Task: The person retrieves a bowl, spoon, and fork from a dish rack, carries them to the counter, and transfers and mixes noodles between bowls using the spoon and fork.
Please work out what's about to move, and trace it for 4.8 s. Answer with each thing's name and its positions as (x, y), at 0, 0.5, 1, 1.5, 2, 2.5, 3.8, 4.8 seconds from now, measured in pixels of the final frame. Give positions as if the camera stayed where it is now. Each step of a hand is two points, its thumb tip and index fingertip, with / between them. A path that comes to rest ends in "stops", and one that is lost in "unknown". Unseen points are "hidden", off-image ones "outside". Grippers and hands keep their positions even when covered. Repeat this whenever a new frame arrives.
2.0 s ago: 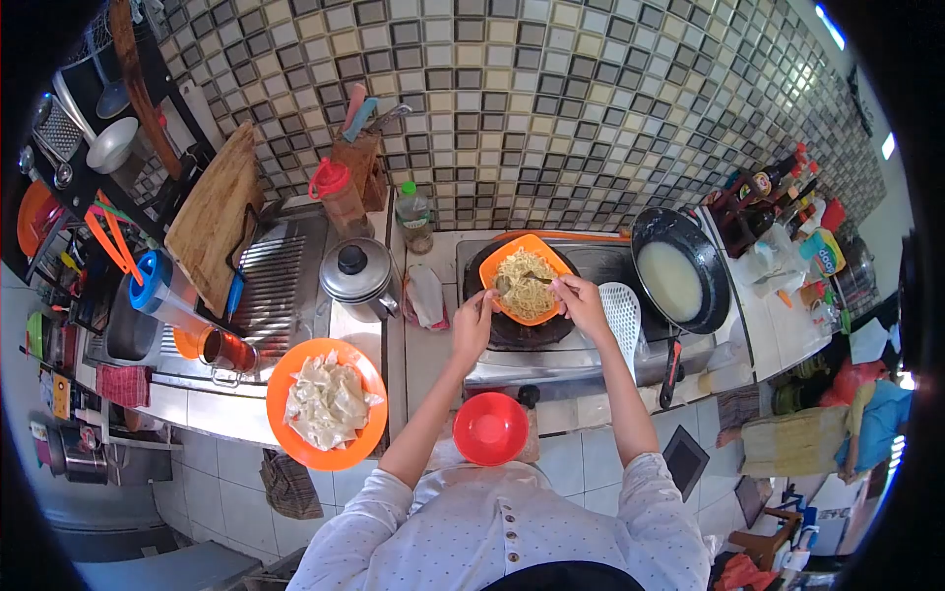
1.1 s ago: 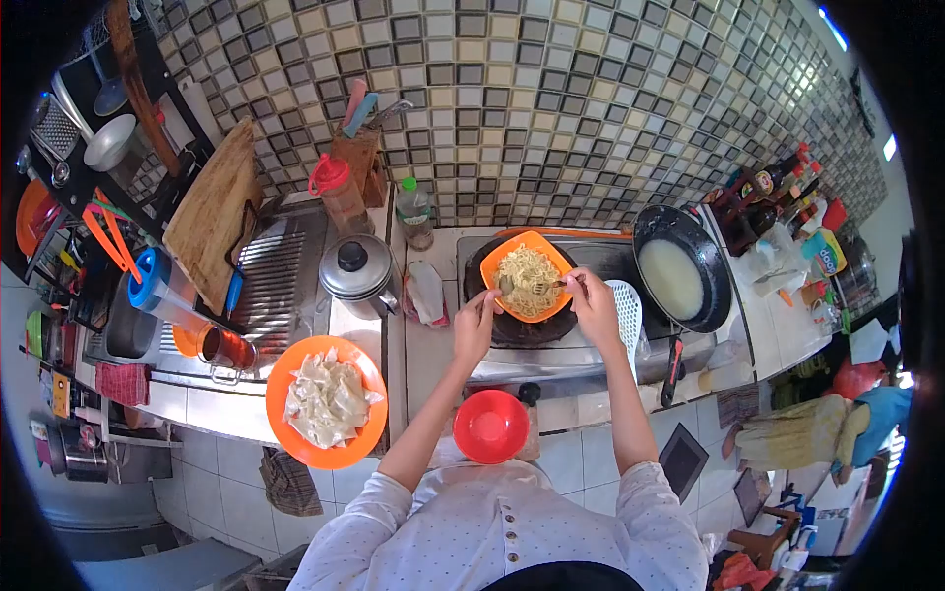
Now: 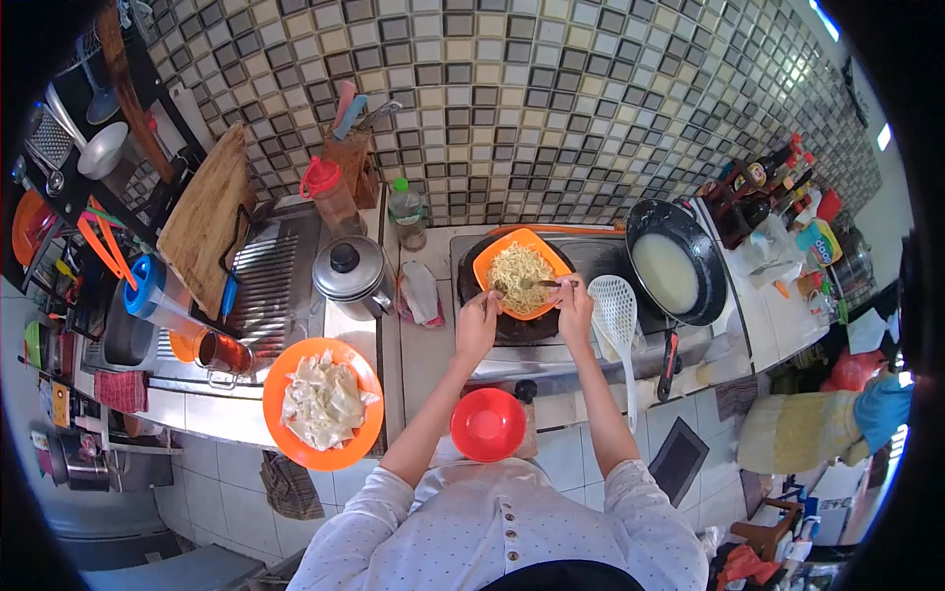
metal spoon: (493, 295) (496, 286) (503, 260) (516, 228) (513, 250) (495, 342) (472, 434) (472, 438)
metal fork: (551, 284) (560, 280) (579, 261) (617, 229) (614, 252) (617, 327) (518, 424) (519, 424)
small clump of cooked noodles: hidden hidden (533, 235) (555, 191) (552, 212) (552, 289) (492, 417) (492, 419)
left hand: (493, 294)/(498, 298) (495, 285)/(502, 286) (509, 259)/(515, 256) (517, 231)/(528, 226) (508, 259)/(523, 252) (474, 366)/(495, 358) (473, 435)/(476, 437) (476, 435)/(479, 439)
right hand: (567, 280)/(560, 283) (584, 285)/(574, 284) (616, 271)/(602, 267) (656, 258)/(640, 246) (652, 280)/(638, 269) (664, 359)/(652, 346) (526, 426)/(522, 423) (527, 432)/(525, 428)

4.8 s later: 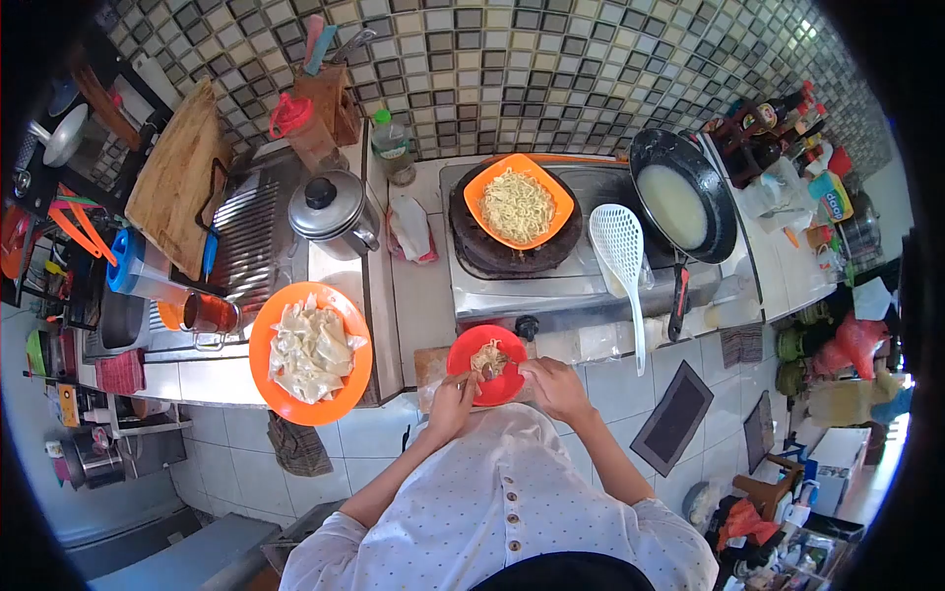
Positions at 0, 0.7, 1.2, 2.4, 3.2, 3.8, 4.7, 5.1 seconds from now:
metal spoon: (470, 381) (462, 377) (449, 379) (802, 257) stops
metal fork: (520, 365) (521, 363) (525, 359) (795, 257) stops
red plastic bowl: (487, 365) (487, 365) (487, 365) (500, 380) (670, 460) (813, 368) (811, 253) (808, 249)
small worn wooden cutting board: (477, 377) (477, 377) (477, 377) (494, 390) (688, 478) (828, 372) (821, 262) (816, 254)
small clump of cooked noodles: (489, 359) (823, 244) stops
left hand: (473, 378)/(477, 382) (454, 374)/(462, 379) (437, 375)/(447, 378) (437, 378)/(444, 367) (630, 431)/(635, 428) (798, 332)/(792, 332) (794, 244)/(787, 243) (787, 243)/(782, 240)
right hand: (528, 374)/(527, 369) (530, 367)/(529, 363) (558, 352)/(549, 356) (553, 367)/(540, 362) (692, 464)/(680, 455) (816, 381)/(807, 372) (812, 247)/(801, 246) (808, 243)/(797, 244)

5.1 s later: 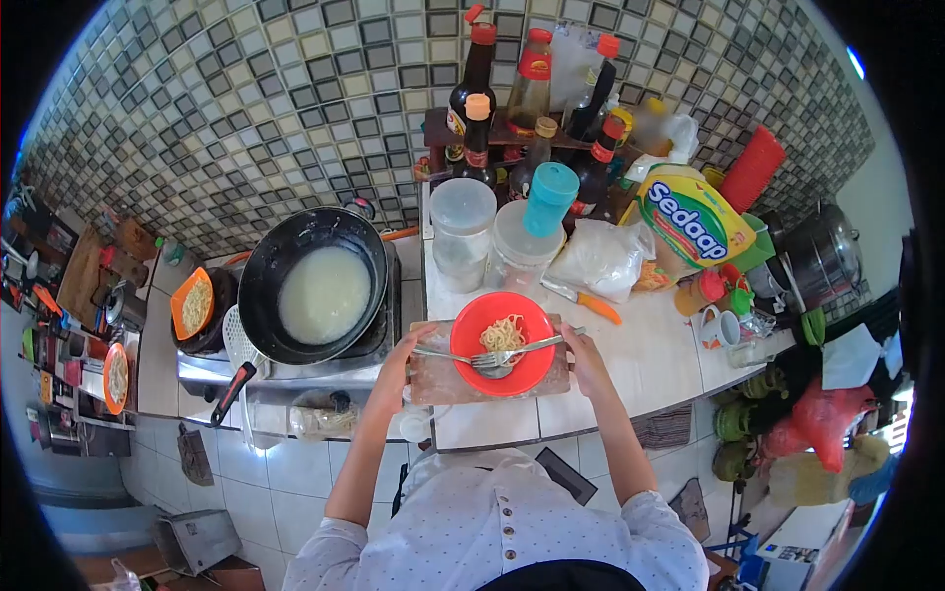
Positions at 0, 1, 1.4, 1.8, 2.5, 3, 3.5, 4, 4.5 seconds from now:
metal spoon: (462, 359) (431, 364) (423, 360) (433, 354) (442, 353) (433, 356) (424, 357) (436, 361) (425, 358)
metal fork: (526, 349) (509, 358) (518, 351) (542, 344) (520, 351) (530, 348) (521, 351) (539, 340) (534, 344)
red plastic bowl: (502, 344) (482, 351) stops
small clump of cooked noodles: (502, 335) (502, 335) (502, 335) (502, 335) (484, 346) stops
left hand: (414, 338)/(434, 330) (398, 345)/(405, 372) (396, 345)/(407, 370) (413, 344)/(420, 366) (417, 345)/(424, 367) (410, 345)/(414, 368) (398, 349)/(406, 368) (412, 351)/(420, 370) (381, 356)/(396, 375)
right hand: (565, 324)/(552, 326) (541, 344)/(545, 344) (557, 330)/(544, 336) (571, 340)/(557, 344) (550, 347)/(539, 355) (542, 347)/(538, 351) (543, 348)/(535, 352) (560, 333)/(547, 341) (568, 335)/(547, 343)

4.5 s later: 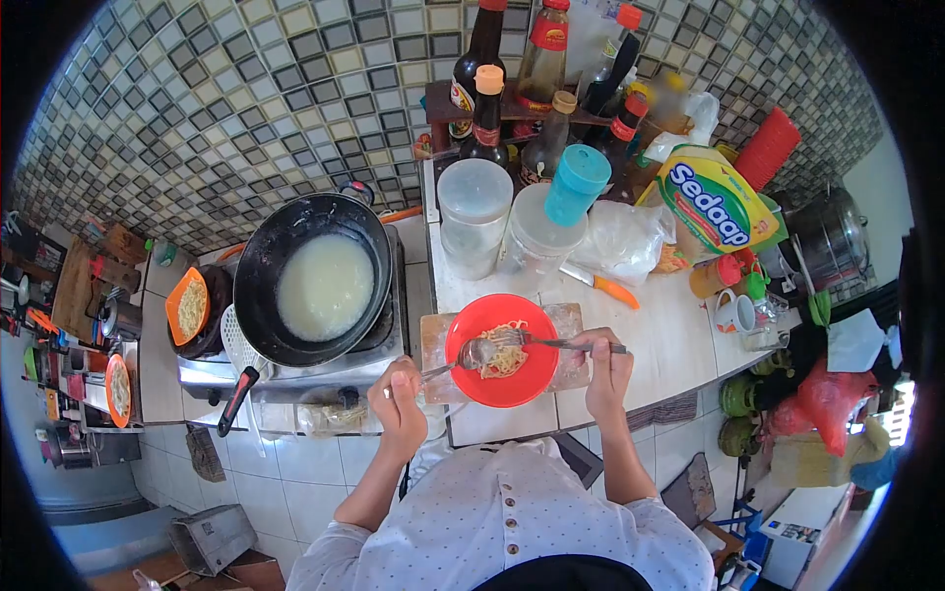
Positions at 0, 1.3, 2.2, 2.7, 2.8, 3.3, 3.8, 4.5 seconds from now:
small worn wooden cutting board: (503, 353) (503, 353) (503, 353) (503, 353) (503, 353) (504, 354) (504, 356) (508, 374)
small clump of cooked noodles: (502, 352) (500, 350) (483, 372) stops
left hand: (396, 370)/(414, 388) (417, 364)/(426, 382) (399, 356)/(413, 382) (395, 358)/(412, 361) (403, 363)/(414, 365) (425, 373)/(417, 358) (440, 372)/(420, 349) (451, 312)/(450, 303)
right hand: (598, 337)/(574, 343) (572, 346)/(571, 344) (611, 323)/(587, 337) (576, 338)/(573, 328) (571, 342)/(568, 331) (579, 365)/(592, 322) (571, 362)/(574, 297) (577, 429)/(581, 374)

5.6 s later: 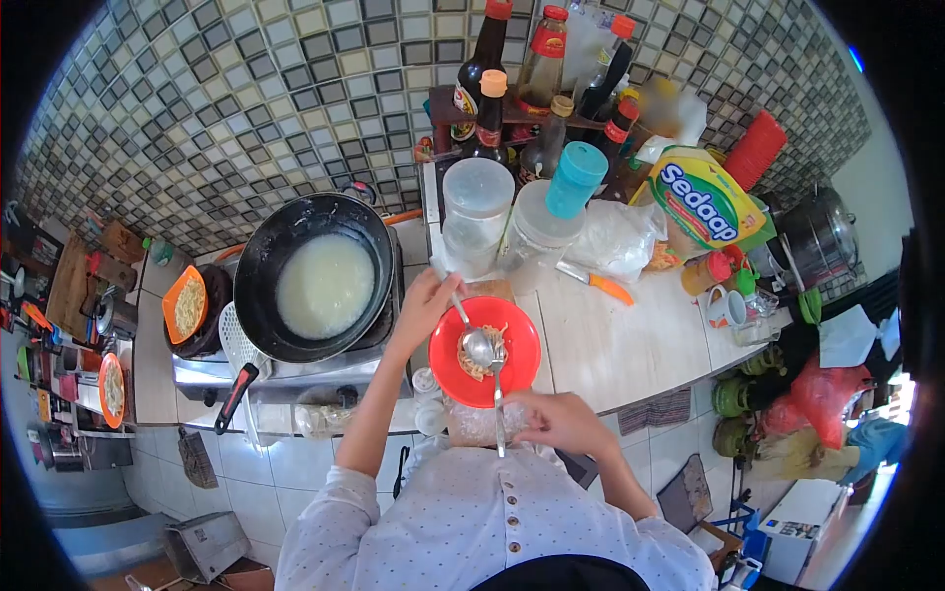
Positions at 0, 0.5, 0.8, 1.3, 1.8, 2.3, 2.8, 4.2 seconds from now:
metal spoon: (464, 316) (439, 367) (444, 366) (442, 366) (438, 357) stops
metal fork: (499, 402) (534, 357) (533, 349) (533, 349) (532, 335) (526, 338) (531, 334) (512, 340)
small clump of cooked noodles: (481, 352) (481, 352) (481, 352) (481, 352) (481, 352) (481, 352) (474, 335) (469, 337)
left hand: (458, 281)/(461, 290) (401, 358)/(424, 351) (412, 352)/(438, 342) (418, 355)/(440, 348) (413, 346)/(433, 342) (406, 347)/(419, 376) (421, 346)/(427, 372) (411, 345)/(419, 372)
right hand: (523, 433)/(518, 399) (532, 369)/(525, 360) (563, 343)/(538, 336) (553, 349)/(531, 339) (552, 331)/(539, 326) (533, 343)/(530, 339) (542, 336)/(539, 341) (524, 342)/(523, 346)

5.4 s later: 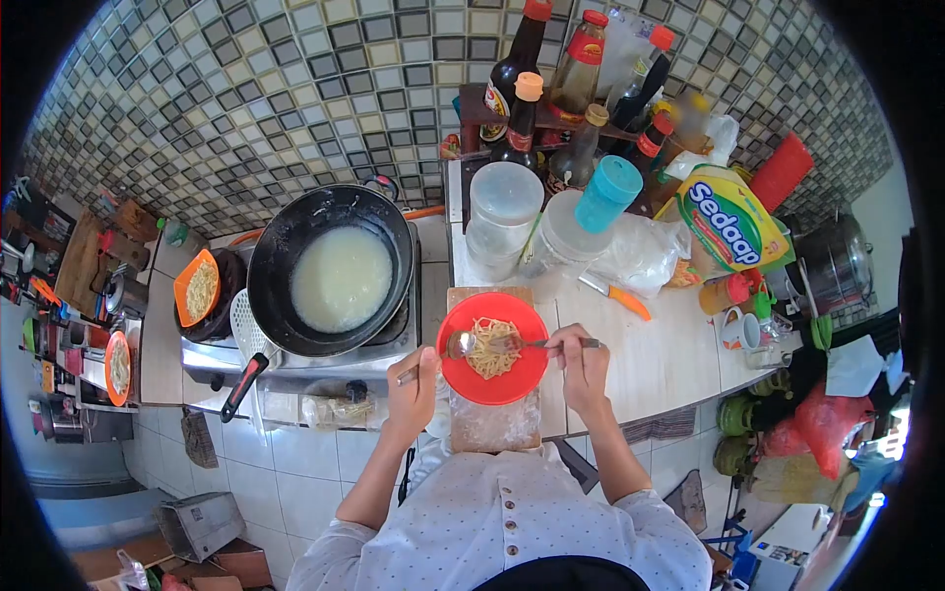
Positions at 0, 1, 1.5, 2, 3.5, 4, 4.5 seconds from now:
metal spoon: (440, 356) (445, 364) (450, 361) (455, 354) (435, 359) (443, 366) (441, 406)
left hand: (432, 349)/(435, 373) (438, 356)/(438, 379) (440, 351)/(443, 374) (440, 344)/(448, 368) (413, 353)/(417, 380) (431, 356)/(436, 381) (402, 410)/(426, 432)
right hand: (567, 334)/(551, 346) (567, 347)/(550, 357) (579, 335)/(561, 349) (580, 327)/(564, 344) (558, 348)/(548, 358) (593, 332)/(575, 341) (576, 351)/(558, 359)

